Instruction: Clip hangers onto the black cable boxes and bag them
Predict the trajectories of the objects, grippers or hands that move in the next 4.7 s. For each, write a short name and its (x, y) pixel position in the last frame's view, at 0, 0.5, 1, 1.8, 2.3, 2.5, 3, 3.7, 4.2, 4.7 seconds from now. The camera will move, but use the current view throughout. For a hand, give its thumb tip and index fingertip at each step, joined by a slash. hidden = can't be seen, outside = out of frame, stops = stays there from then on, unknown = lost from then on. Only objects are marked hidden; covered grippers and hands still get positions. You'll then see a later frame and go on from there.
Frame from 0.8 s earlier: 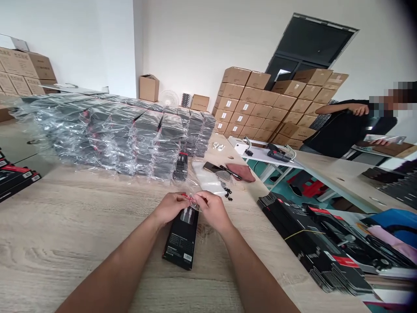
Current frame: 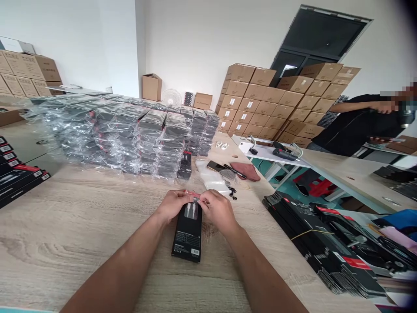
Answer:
black cable box: (188, 230) (188, 227) (189, 229) (183, 235) (185, 229) (185, 228) (186, 222) (196, 206) (199, 198) (200, 197)
clear plastic bag: (194, 187) (198, 184) (195, 184) (200, 187) (200, 186) (200, 185) (199, 182) (202, 180) (201, 193) (200, 195)
left hand: (197, 197)/(198, 197) (196, 199)/(194, 202) (194, 198)/(196, 202) (196, 207)/(192, 194) (196, 204)/(193, 191) (194, 201)/(193, 193) (190, 195)/(194, 190) (194, 187)/(190, 180) (186, 217)/(187, 207) (193, 215)/(195, 203)
right hand: (201, 200)/(200, 202) (206, 196)/(207, 194) (202, 195)/(200, 197) (206, 195)/(203, 196) (205, 195)/(198, 193) (206, 195)/(201, 193) (209, 197)/(209, 199) (213, 188)/(216, 189) (204, 202)/(202, 192) (206, 198)/(204, 190)

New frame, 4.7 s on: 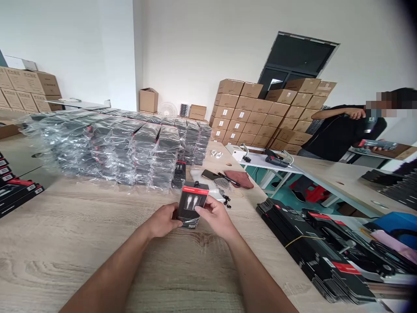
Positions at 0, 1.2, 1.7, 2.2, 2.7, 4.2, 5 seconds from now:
black cable box: (192, 206) (182, 171) stops
clear plastic bag: (192, 204) (182, 173) stops
black cable box: (13, 190) (13, 190) outside (206, 241) (195, 221) (188, 242) (186, 247)
left hand: (186, 224)/(188, 212) (155, 197)/(155, 199) (5, 213)/(7, 194) (167, 215)/(179, 204) (174, 191)/(192, 200) (191, 220)/(194, 213) (190, 223)/(194, 203)
right hand: (198, 206)/(196, 198) (197, 205)/(194, 205) (186, 213)/(185, 217) (192, 213)/(194, 226) (214, 197)/(214, 208) (210, 194)/(211, 197) (208, 189)/(206, 189)

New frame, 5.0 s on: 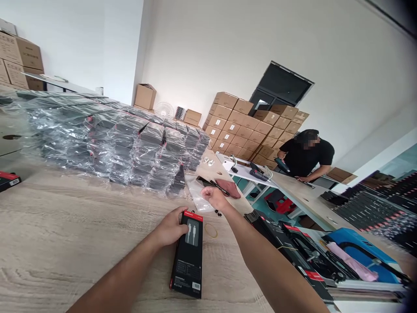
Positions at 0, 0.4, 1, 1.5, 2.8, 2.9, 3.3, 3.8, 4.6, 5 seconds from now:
black cable box: (188, 255) (187, 255) (186, 249) (187, 246) (194, 247) (194, 245) (194, 245) (191, 247) (189, 264) (182, 252)
clear plastic bag: (200, 191) (204, 184) (203, 179) (191, 195) (200, 203) (196, 203) (194, 202) (192, 201) (203, 199) (196, 199)
left hand: (187, 229)/(190, 208) (187, 230)/(191, 209) (192, 214)/(192, 223) (190, 216)/(188, 221) (191, 221)/(185, 225) (190, 219)/(185, 221) (190, 218)/(187, 221) (189, 216)/(188, 219) (191, 235)/(189, 206) (189, 227)/(185, 208)
right hand: (202, 195)/(200, 195) (209, 184)/(208, 186) (213, 185)/(210, 184) (198, 209)/(196, 206) (201, 214)/(203, 213) (199, 217)/(201, 211) (196, 215)/(194, 218) (195, 214)/(193, 216) (209, 208)/(207, 209) (201, 211)/(197, 211)

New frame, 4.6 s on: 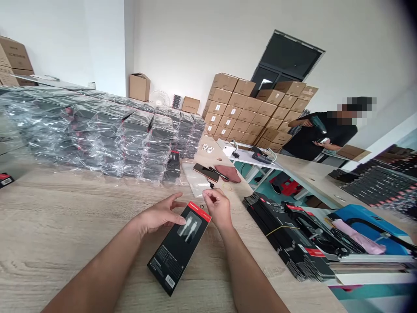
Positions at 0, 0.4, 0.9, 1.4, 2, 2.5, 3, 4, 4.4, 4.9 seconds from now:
black cable box: (179, 248) (175, 237) (175, 232) (174, 228) (178, 225) (189, 202) (189, 203) (213, 191) (177, 160) (176, 156)
clear plastic bag: (198, 184) (191, 185) (190, 184) (191, 184) (191, 180) (195, 177) (191, 198) (209, 197) (176, 164) (175, 158)
clear plastic bag: hidden hidden hidden hidden hidden hidden hidden hidden (207, 184) (196, 180)
left hand: (185, 220)/(184, 192) (184, 213)/(181, 195) (182, 209)/(184, 197) (180, 206)/(185, 196) (179, 201)/(185, 192) (185, 191)/(182, 181) (180, 219)/(182, 205) (208, 208)/(207, 214) (177, 169)/(178, 175) (35, 178)/(28, 170)
right hand: (205, 193)/(203, 195) (197, 197)/(193, 197) (196, 198)/(192, 197) (199, 201)/(199, 204) (201, 197)/(200, 201) (204, 190)/(208, 191) (194, 208)/(191, 197) (231, 183)/(224, 184) (220, 187)/(213, 189) (201, 192)/(199, 193)

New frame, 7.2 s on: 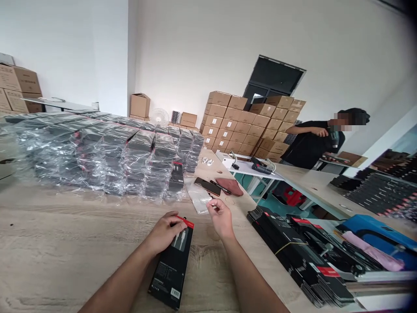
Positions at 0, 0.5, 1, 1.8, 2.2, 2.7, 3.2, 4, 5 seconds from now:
black cable box: (172, 263) (181, 253) (178, 254) (178, 255) (180, 257) (180, 257) (183, 267) (180, 264) (179, 253)
clear plastic bag: (200, 198) (188, 204) (190, 207) (187, 204) (186, 204) (185, 202) (200, 194) (199, 204) (194, 204)
left hand: (185, 222)/(187, 223) (189, 218)/(190, 218) (189, 220)/(185, 224) (184, 220)/(186, 224) (185, 219)/(185, 226) (183, 211)/(187, 223) (190, 237)/(189, 216) (192, 234)/(183, 212) (187, 223)/(187, 214)
right hand: (209, 201)/(209, 204) (191, 221)/(190, 221) (195, 216)/(197, 218) (193, 217)/(187, 214) (192, 216)/(189, 219) (191, 215)/(188, 215) (203, 208)/(200, 208) (197, 224)/(196, 222) (200, 214)/(200, 214)

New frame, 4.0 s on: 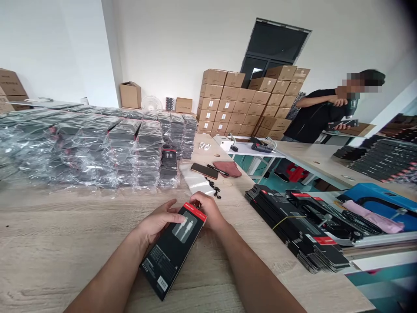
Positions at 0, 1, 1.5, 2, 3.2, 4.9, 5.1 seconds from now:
black cable box: (174, 249) (174, 238) (175, 232) (177, 220) (186, 195) (170, 154) (170, 154)
clear plastic bag: (194, 190) (190, 190) (188, 186) (185, 179) (186, 192) (169, 158) (169, 158)
left hand: (184, 219)/(178, 199) (181, 209)/(182, 200) (180, 204)/(181, 196) (179, 195)/(175, 189) (179, 211)/(178, 204) outside outside
right hand: (192, 210)/(191, 207) (195, 199)/(195, 199) (198, 202)/(197, 205) (196, 189)/(198, 195) (193, 191)/(191, 188) unknown

